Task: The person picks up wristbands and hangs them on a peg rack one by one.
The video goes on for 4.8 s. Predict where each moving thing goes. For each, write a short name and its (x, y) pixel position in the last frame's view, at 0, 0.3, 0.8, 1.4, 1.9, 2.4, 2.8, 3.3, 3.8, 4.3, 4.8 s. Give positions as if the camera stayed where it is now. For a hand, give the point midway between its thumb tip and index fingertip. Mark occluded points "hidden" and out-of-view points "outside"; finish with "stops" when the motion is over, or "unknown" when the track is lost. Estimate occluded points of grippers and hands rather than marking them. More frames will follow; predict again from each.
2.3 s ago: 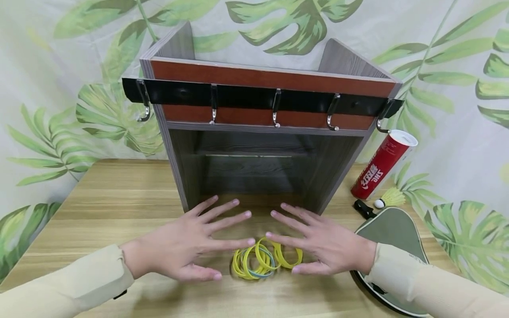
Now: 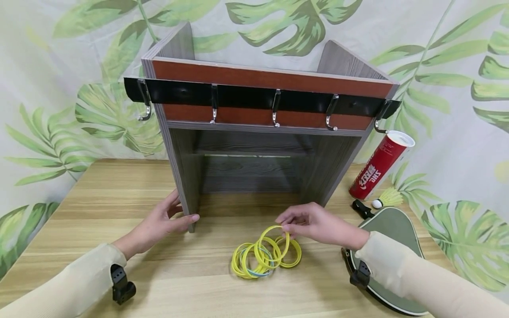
yellow wristband: (274, 244) (254, 232) (205, 209) (144, 156) (148, 137) stops
yellow wristband: hidden (267, 253) (267, 253) (267, 253) (267, 253) (267, 253) (267, 253) (267, 253) (267, 252) (266, 250) (246, 235)
right hand: (271, 227) (255, 219) (215, 201) (165, 161) (166, 147) (169, 156) (201, 174) (247, 221) (254, 237) (254, 236) (244, 222)

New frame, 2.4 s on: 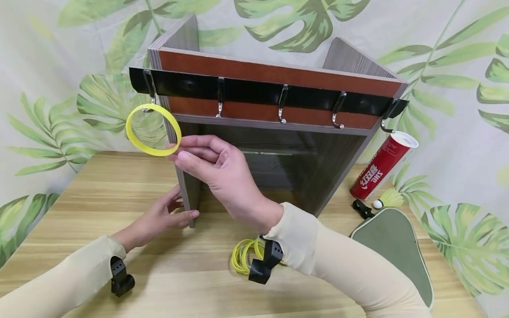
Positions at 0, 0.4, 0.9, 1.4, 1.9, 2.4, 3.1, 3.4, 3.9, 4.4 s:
yellow wristband: (268, 250) (268, 250) (268, 250) (268, 249) (266, 247) (247, 232) (223, 172) (220, 139) (215, 132) (215, 134)
right hand: (173, 150) (204, 169) (248, 218) (254, 234) (255, 232) (245, 218) (234, 165) (234, 143) (228, 141) (226, 147)

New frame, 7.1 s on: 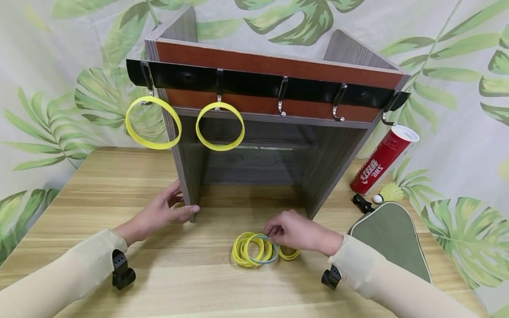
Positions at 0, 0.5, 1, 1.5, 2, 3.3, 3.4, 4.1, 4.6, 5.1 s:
blue wristband: (264, 249) (269, 247) (271, 223) (268, 195) (285, 139) (267, 129) (273, 128) stops
right hand: (258, 238) (263, 234) (266, 211) (267, 179) (288, 118) (278, 143) (279, 147) (257, 207) (252, 229) (250, 233)

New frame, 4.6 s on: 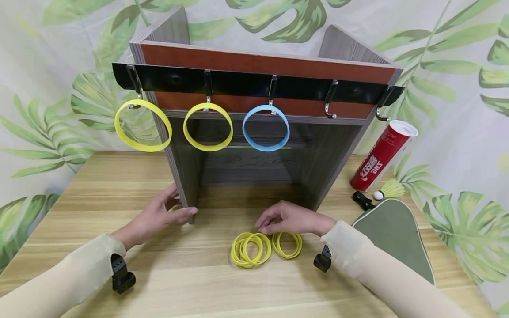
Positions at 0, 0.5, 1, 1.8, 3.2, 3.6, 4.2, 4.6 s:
yellow wristband: (258, 248) (258, 248) (262, 244) (286, 215) (326, 130) (322, 133) stops
right hand: (250, 230) (248, 233) (256, 228) (286, 201) (332, 138) (326, 141) (316, 153) (287, 194)

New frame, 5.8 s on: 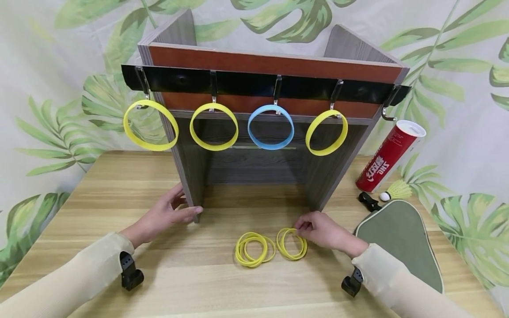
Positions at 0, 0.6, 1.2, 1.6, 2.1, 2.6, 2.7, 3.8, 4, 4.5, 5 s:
yellow wristband: (293, 244) (295, 246) (295, 241) (304, 225) (340, 184) (382, 139) (386, 134) (379, 135) stops
right hand: (286, 231) (288, 234) (296, 229) (307, 216) (348, 183) (385, 144) (388, 140) (361, 159) (344, 174) (281, 201) (240, 222)

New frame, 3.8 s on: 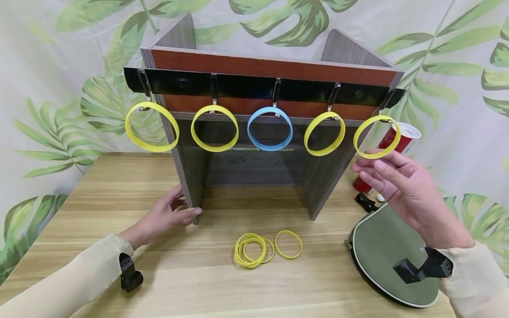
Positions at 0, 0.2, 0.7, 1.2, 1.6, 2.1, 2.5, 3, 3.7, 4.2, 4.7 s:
yellow wristband: hidden hidden (250, 249) (250, 249) (250, 249) (250, 249) (250, 247) (245, 243) (202, 231) (170, 203) (149, 140)
right hand: (358, 160) (341, 174) (279, 202) (239, 223) (236, 234) (236, 234) (237, 233) (237, 227) (211, 217) (189, 195) (171, 154)

